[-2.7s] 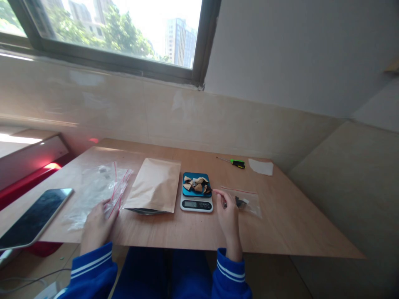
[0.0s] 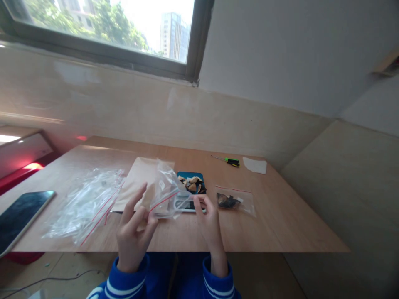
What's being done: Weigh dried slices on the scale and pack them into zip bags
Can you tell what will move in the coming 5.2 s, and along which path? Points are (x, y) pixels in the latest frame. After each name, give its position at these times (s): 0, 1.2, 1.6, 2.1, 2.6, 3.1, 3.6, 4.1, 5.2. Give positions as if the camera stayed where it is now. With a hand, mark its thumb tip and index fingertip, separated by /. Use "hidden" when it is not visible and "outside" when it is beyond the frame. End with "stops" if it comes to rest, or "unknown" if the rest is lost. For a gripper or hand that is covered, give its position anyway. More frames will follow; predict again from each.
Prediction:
clear zip bag with red seal: (167, 193) (160, 208) (157, 220) (155, 216) (156, 216) (156, 217) (157, 217) (156, 217) (155, 206)
bunch of brown dried slices: (193, 187) (171, 200) (160, 219) (155, 216) (153, 223) (153, 225) (154, 225) (152, 232) (151, 226)
bunch of pale and dark dried slices: (191, 181) (191, 181) (191, 181) (186, 182) (190, 184) (197, 179) (178, 187) (158, 206) (152, 205)
left hand: (150, 212)/(151, 222) (155, 214)/(164, 214) (145, 208)/(143, 194) (139, 210)/(143, 205) (142, 209)/(144, 219) (144, 209)/(142, 225) (144, 209)/(148, 216) (143, 207)/(149, 215) (138, 206)/(145, 199)
right hand: (196, 197)/(193, 198) (174, 205)/(178, 194) (160, 226)/(154, 213) (180, 188)/(185, 177) (186, 189)/(189, 179) (190, 181)/(197, 174) (188, 200)/(184, 180) (169, 227)/(166, 196) (152, 224)/(176, 185)

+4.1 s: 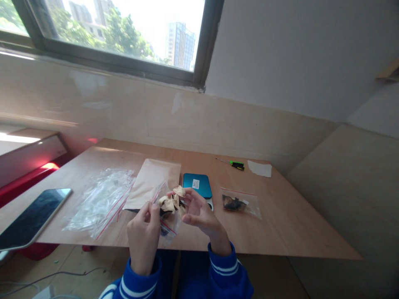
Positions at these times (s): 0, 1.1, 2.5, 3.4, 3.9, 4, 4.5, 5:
clear zip bag with red seal: (167, 214) (167, 204) (178, 212) (178, 219) (178, 217) (174, 214) (176, 227) (178, 227)
bunch of brown dried slices: (164, 228) (163, 222) (166, 222) (163, 232) (164, 229) (165, 231) (167, 238) hidden
bunch of pale and dark dried slices: (173, 201) (165, 201) (182, 214) (183, 221) (181, 217) (172, 215) (181, 228) (181, 231)
left hand: (156, 204)/(160, 212) (152, 202)/(156, 197) (150, 197)/(152, 200) (148, 199)/(147, 202) (159, 206)/(156, 206) (164, 209)/(162, 209) (167, 213)/(167, 214) (174, 215)/(179, 215)
right hand: (182, 221)/(177, 194) (165, 220)/(185, 185) (207, 200)/(191, 204) (212, 200)/(202, 209) (199, 200)/(198, 193) (187, 207)/(185, 199) (184, 211)/(181, 216) (183, 211)/(183, 214)

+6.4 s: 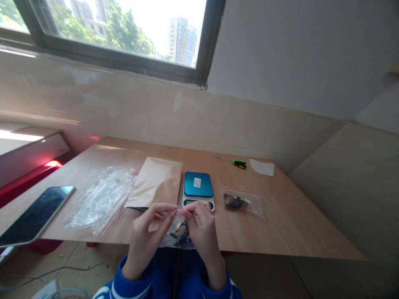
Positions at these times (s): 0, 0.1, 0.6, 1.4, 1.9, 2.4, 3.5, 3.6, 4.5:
clear zip bag with red seal: (178, 228) (177, 228) (178, 235) (182, 222) (178, 222) (179, 221) (182, 225) (180, 222) (180, 208)
bunch of brown dried slices: hidden hidden hidden hidden hidden (168, 228) (170, 236) (168, 233) (167, 221)
bunch of pale and dark dried slices: (180, 232) (179, 232) (179, 236) (184, 227) (181, 226) (184, 222) (188, 228) (186, 225) (186, 208)
left hand: (173, 213)/(174, 211) (171, 213)/(172, 211) (177, 214)/(177, 215) (178, 209)/(178, 210) (172, 209)/(173, 209) (168, 207)/(171, 208) (170, 206)/(170, 210) (169, 205)/(169, 210) (154, 196)/(157, 201)
right hand: (184, 210)/(183, 217) (181, 211)/(180, 216) (183, 211)/(181, 225) (190, 204)/(187, 214) (189, 206)/(183, 215) (193, 204)/(187, 213) (202, 210)/(200, 216) (200, 213)/(197, 214) (190, 216)/(188, 200)

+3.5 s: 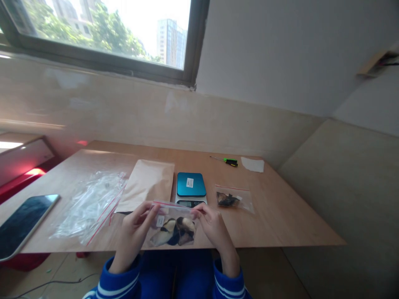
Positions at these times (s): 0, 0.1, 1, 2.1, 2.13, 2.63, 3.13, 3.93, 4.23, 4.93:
clear zip bag with red seal: (173, 225) (171, 222) (170, 209) (239, 212) (238, 212) (221, 189) stops
kraft paper pouch: (148, 185) (148, 185) (148, 185) (150, 187) (149, 187) (154, 188) (155, 189) (152, 189) (155, 180) (155, 180)
bunch of brown dried slices: (161, 238) (159, 235) (158, 222) hidden hidden hidden hidden hidden hidden hidden
bunch of pale and dark dried slices: (179, 228) (177, 225) (177, 208) (235, 216) (235, 215) (223, 194) stops
brown and cream dried slices: hidden hidden hidden hidden hidden hidden hidden (160, 222) (183, 210) (193, 178)
left hand: (160, 207)/(160, 211) (159, 206)/(160, 211) (144, 198)/(148, 203) (129, 203)/(132, 199) (128, 203)/(130, 198) (139, 202)/(139, 197) (144, 203)/(143, 199) (139, 200)/(139, 195) (144, 186)/(143, 183) (141, 198)/(144, 193)
right hand: (194, 209)/(191, 215) (192, 212)/(189, 214) (181, 216)/(180, 200) (233, 214)/(238, 208) (231, 212)/(237, 206) (180, 208)/(167, 204) unknown

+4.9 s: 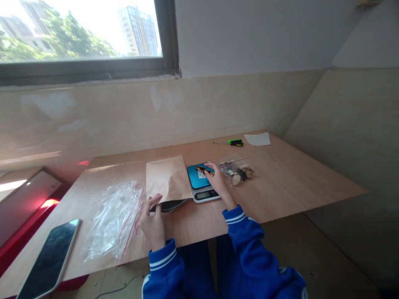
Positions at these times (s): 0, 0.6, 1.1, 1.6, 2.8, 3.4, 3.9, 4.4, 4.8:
large tan dried slice: hidden hidden hidden hidden (172, 204) (203, 226) (203, 226) (203, 226) (201, 229)
small dark dried slice: hidden hidden hidden hidden hidden hidden (217, 177) (211, 170) (211, 170)
left hand: (159, 202)/(161, 196) (161, 201)/(162, 198) (165, 200)/(166, 196) (164, 200)/(164, 197) (164, 201)/(163, 197) (166, 199)/(165, 195) (160, 201)/(160, 197) (152, 203)/(152, 199) (151, 204)/(151, 200)
right hand: (205, 171)/(204, 165) (209, 176)/(207, 176) (177, 209)/(163, 203) unknown

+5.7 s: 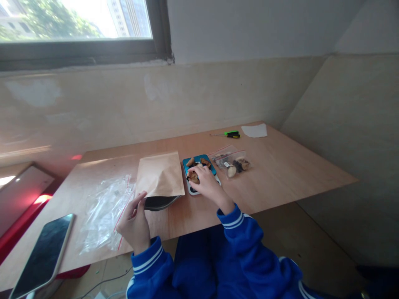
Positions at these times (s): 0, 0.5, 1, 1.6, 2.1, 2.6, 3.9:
left hand: (143, 198)/(143, 193) (141, 199)/(140, 193) (144, 197)/(143, 193) (145, 199)/(143, 194) (148, 198)/(147, 194) (143, 206)/(149, 196) (171, 198)/(168, 200)
right hand: (192, 181)/(188, 174) (178, 207)/(172, 207) (175, 206)/(167, 209) (158, 204)/(151, 201) (161, 203)/(157, 200) unknown

